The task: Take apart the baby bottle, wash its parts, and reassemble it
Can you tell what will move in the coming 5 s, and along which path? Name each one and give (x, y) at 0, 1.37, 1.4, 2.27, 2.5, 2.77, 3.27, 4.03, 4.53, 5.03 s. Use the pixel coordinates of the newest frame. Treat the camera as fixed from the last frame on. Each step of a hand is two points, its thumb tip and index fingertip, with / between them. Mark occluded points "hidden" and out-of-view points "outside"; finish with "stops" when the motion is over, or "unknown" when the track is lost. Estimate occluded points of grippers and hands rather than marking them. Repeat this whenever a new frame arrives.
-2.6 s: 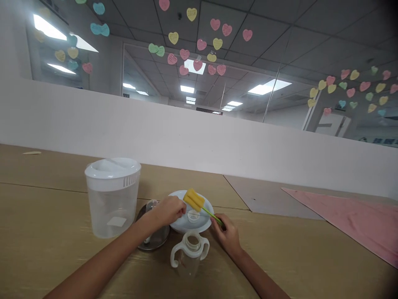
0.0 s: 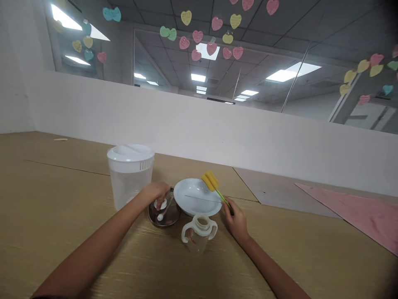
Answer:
yellow sponge brush with green handle: (217, 191) (214, 175) (212, 176) (210, 190) (213, 191) (230, 185) (221, 190) (227, 203) (224, 219) (224, 219)
clear baby bottle with white handles: (199, 234) (187, 173) (186, 173) (184, 179) (182, 178) (173, 171) (213, 213) (198, 229) stops
left hand: (158, 208)/(165, 200) (196, 181)/(195, 162) (195, 181)/(194, 161) (197, 194)/(212, 181) (193, 191)/(206, 181) (186, 180)/(199, 177) (220, 219)/(225, 188) (194, 199)/(194, 189) (169, 203)/(171, 204) (174, 200)/(173, 199)
right hand: (225, 205)/(222, 199) (235, 182)/(230, 186) (234, 183)/(229, 188) (217, 193)/(210, 193) (226, 195)/(219, 198) (245, 189)/(240, 188) (224, 203)/(228, 209) (229, 208)/(228, 210) (224, 202)/(224, 206) (221, 198)/(226, 202)

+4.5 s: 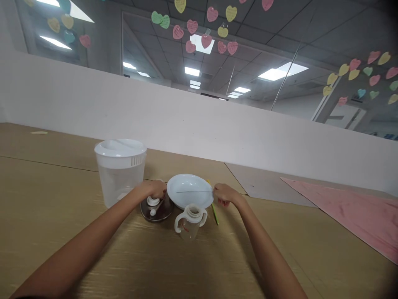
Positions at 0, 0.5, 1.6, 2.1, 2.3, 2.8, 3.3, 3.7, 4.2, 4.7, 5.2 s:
weighted straw with clear disc: (159, 206) (158, 206) (189, 175) (190, 176) (191, 176) (191, 176) (196, 181) (202, 179) (199, 179) (199, 181) (190, 186)
thin wire straw brush: (196, 191) (195, 189) (215, 166) (215, 172) (216, 172) (209, 175) (210, 174) (207, 176) (217, 170) (225, 165) (234, 160)
left hand: (162, 198)/(164, 199) (167, 195)/(166, 194) (188, 177)/(186, 180) (189, 177)/(187, 181) (188, 177)/(188, 180) (189, 178)/(190, 178) (196, 184)/(195, 185) (199, 182)/(199, 184) (200, 183)/(203, 183) (199, 185)/(201, 185) (193, 185)/(192, 187)
right hand: (215, 196)/(216, 199) (213, 192)/(217, 196) (252, 166)/(240, 161) (248, 162)/(236, 160) (248, 164)/(235, 161) (229, 167)/(218, 166) (231, 162)/(220, 161) (214, 165)/(206, 170) (201, 172)/(202, 179) (206, 170)/(208, 182) (269, 154)/(266, 173)

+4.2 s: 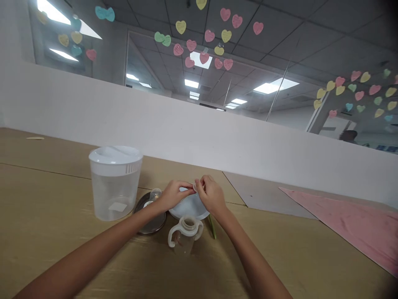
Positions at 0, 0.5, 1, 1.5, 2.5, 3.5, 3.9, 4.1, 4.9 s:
white screw collar with teat: (148, 204) (148, 204) (148, 204) (148, 204) (148, 204) (176, 184) (203, 200) (207, 203) (205, 190)
weighted straw with clear disc: (195, 188) (195, 191) (186, 196) (185, 189) (198, 196) (189, 223) stops
thin wire straw brush: (211, 180) (220, 174) (229, 168) (199, 197) hidden (188, 204) stops
left hand: (196, 192)/(199, 193) (195, 194)/(197, 195) (189, 195)/(189, 196) (188, 189)/(188, 194) (195, 199)/(199, 197) (170, 186)/(171, 185) (196, 197)/(197, 199) (197, 198)/(196, 200) (193, 195)/(197, 188)
right hand: (197, 181)/(199, 188) (202, 179)/(204, 191) (264, 163)/(262, 182) (214, 191)/(218, 198) (200, 190)/(200, 191) (190, 202)/(191, 182) (197, 208)/(191, 197) (200, 212)/(191, 200) (196, 193)/(201, 187)

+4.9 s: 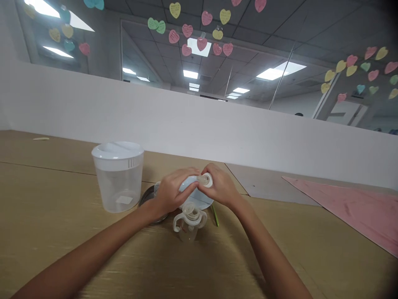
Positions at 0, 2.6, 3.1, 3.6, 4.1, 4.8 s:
white screw collar with teat: (206, 180) (193, 210) (189, 213) (185, 215) (192, 211) (192, 210)
left hand: (194, 185)/(198, 179) (194, 224)/(191, 202) unknown

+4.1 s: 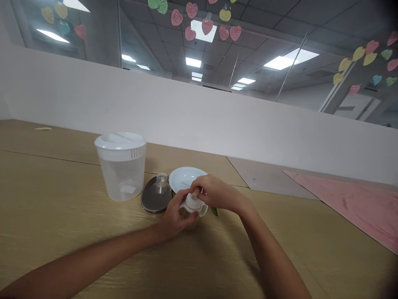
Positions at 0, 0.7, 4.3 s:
clear plastic bottle cap: (162, 183) (162, 183) (192, 167)
left hand: (196, 212)/(194, 192) (197, 213)/(197, 194) (191, 175)/(195, 158)
right hand: (201, 194)/(193, 196) (192, 202)/(188, 182) unknown

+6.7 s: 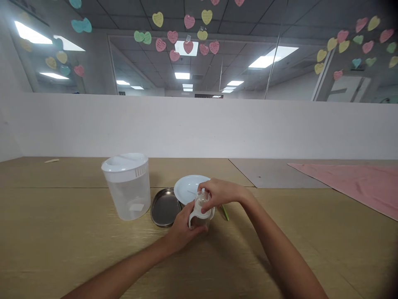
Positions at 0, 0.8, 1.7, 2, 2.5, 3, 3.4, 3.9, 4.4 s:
white screw collar with teat: (202, 205) (202, 205) (202, 205) (202, 204) (202, 204) (203, 205) (203, 189) (206, 164) (204, 168)
weighted straw with clear disc: hidden hidden hidden hidden hidden hidden hidden (197, 178) (198, 192)
clear plastic bottle cap: (203, 198) (206, 186) (202, 185) hidden hidden hidden hidden hidden hidden
left hand: (207, 228)/(202, 203) (205, 227)/(199, 199) (205, 227)/(199, 199) (204, 227)/(200, 200) (205, 227)/(197, 196) (205, 228)/(200, 200) (207, 230)/(199, 195) (198, 175)/(202, 174) (198, 194)/(201, 193)
right hand: (203, 214)/(199, 197) (205, 193)/(203, 186) (197, 186)/(199, 192) (196, 208)/(205, 203) (203, 211)/(195, 204) (206, 201)/(201, 203) (206, 182)/(201, 177) (212, 156)/(213, 154) (207, 161)/(208, 160)

